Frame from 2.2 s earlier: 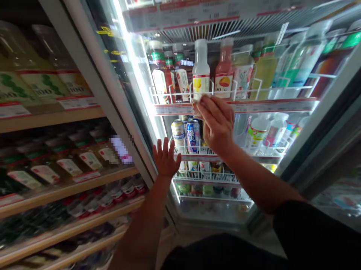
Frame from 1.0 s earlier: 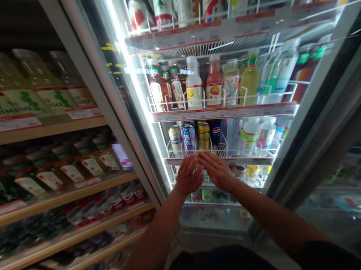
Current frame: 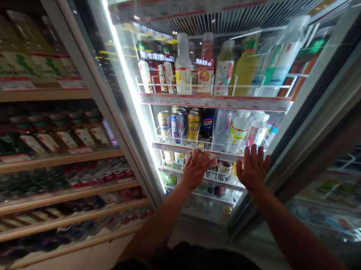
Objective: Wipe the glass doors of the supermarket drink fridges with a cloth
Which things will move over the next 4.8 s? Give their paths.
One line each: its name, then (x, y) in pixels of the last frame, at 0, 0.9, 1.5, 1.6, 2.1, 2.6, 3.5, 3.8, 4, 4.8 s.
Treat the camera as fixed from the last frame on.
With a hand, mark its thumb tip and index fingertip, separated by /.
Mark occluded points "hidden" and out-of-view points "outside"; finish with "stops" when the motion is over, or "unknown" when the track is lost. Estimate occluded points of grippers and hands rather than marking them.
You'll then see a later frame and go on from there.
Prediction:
small pale pink cloth: (208, 158) (223, 160) (184, 132) (183, 134) (167, 145) (154, 152) (181, 144) (194, 132) (211, 151) (185, 133)
left hand: (202, 163)/(214, 157) (216, 163)/(228, 160) (186, 145)/(194, 136) (185, 148)/(191, 138) (171, 155)/(173, 146) (161, 157)/(158, 148) (188, 154)/(190, 144) (196, 146)/(200, 133) (212, 160)/(221, 151) (188, 148)/(195, 138)

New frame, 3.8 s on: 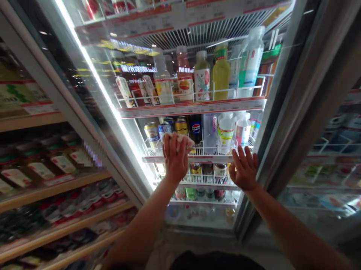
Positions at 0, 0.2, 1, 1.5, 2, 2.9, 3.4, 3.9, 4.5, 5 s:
small pale pink cloth: (182, 142) (203, 158) (173, 144) (158, 148) (152, 156) (131, 156) (172, 156) (215, 167) (222, 171) (211, 173)
left hand: (187, 155)/(188, 142) (205, 166)/(211, 156) (179, 158)/(185, 148) (167, 161)/(170, 151) (159, 166)/(159, 155) (145, 164)/(139, 152) (176, 166)/(181, 155) (212, 181)/(224, 176) (165, 165)/(161, 154) (166, 166)/(161, 154)
right hand: (232, 164)/(233, 151) (232, 164)/(233, 152) (232, 164)/(233, 152) (233, 164)/(233, 153) (233, 164)/(233, 153) (234, 166)/(237, 153) (233, 165)/(235, 153) (216, 183)/(210, 174) (225, 178)/(221, 170) (215, 181)/(207, 174)

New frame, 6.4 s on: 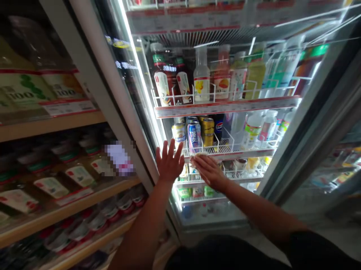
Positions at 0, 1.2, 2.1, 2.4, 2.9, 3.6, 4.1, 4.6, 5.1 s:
small pale pink cloth: (195, 160) (226, 148) (280, 146) (290, 132) (277, 126) (222, 145) (208, 144) (189, 135) (157, 127)
left hand: (183, 155)/(182, 144) (182, 154)/(181, 143) (186, 153)/(186, 143) (190, 152)/(191, 141) (190, 152)/(191, 141) (191, 152)/(191, 141) (214, 164)/(218, 152) (203, 145)/(204, 138) (169, 140)/(167, 127)
right hand: (200, 168)/(193, 160) (226, 157)/(227, 145) (272, 152)/(287, 140) (281, 143)/(298, 131) (273, 141)/(285, 126) (226, 156)/(219, 145) (211, 161)/(208, 146) (239, 157)/(237, 148) (240, 158)/(238, 148)

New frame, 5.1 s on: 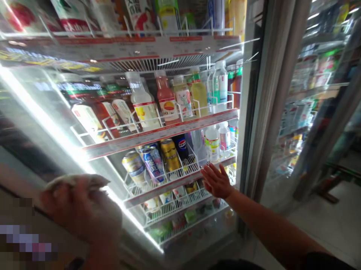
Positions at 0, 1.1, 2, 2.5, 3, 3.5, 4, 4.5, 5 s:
small pale pink cloth: (76, 183) (148, 182) (141, 187) (128, 186) (131, 184) (156, 160) (205, 153) (210, 152) (232, 115)
left hand: (104, 193)/(94, 179) (151, 191)/(157, 179) (149, 196)/(148, 189) (137, 199)/(133, 194) (140, 197)/(138, 190) (168, 170)/(170, 162) (204, 160)/(209, 149) (173, 171)/(174, 160) (153, 164)/(140, 148)

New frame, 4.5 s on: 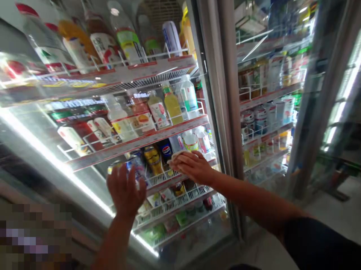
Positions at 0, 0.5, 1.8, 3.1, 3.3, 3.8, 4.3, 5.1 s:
small pale pink cloth: (176, 159) (186, 127) (100, 104) (71, 82) (69, 84) (92, 77) (99, 89) (113, 76)
left hand: (143, 178)/(134, 170) (125, 172)/(108, 160) (54, 159)/(39, 135) (28, 126)/outside (36, 128)/(1, 93) (37, 125)/(2, 92) (31, 126)/(2, 93) (31, 124)/(2, 93)
right hand: (181, 171)/(176, 166) (192, 138)/(185, 126) (115, 117)/(104, 103) (91, 91)/(69, 74) (85, 93)/(65, 76) (110, 93)/(91, 74) (111, 97)/(96, 83) (120, 89)/(104, 67)

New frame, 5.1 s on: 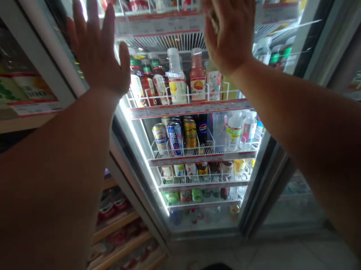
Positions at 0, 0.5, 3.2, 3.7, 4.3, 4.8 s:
small pale pink cloth: (208, 8) (189, 35) hidden hidden (247, 54) (228, 9)
right hand: (208, 28)/outside (201, 49)/(186, 25) unknown

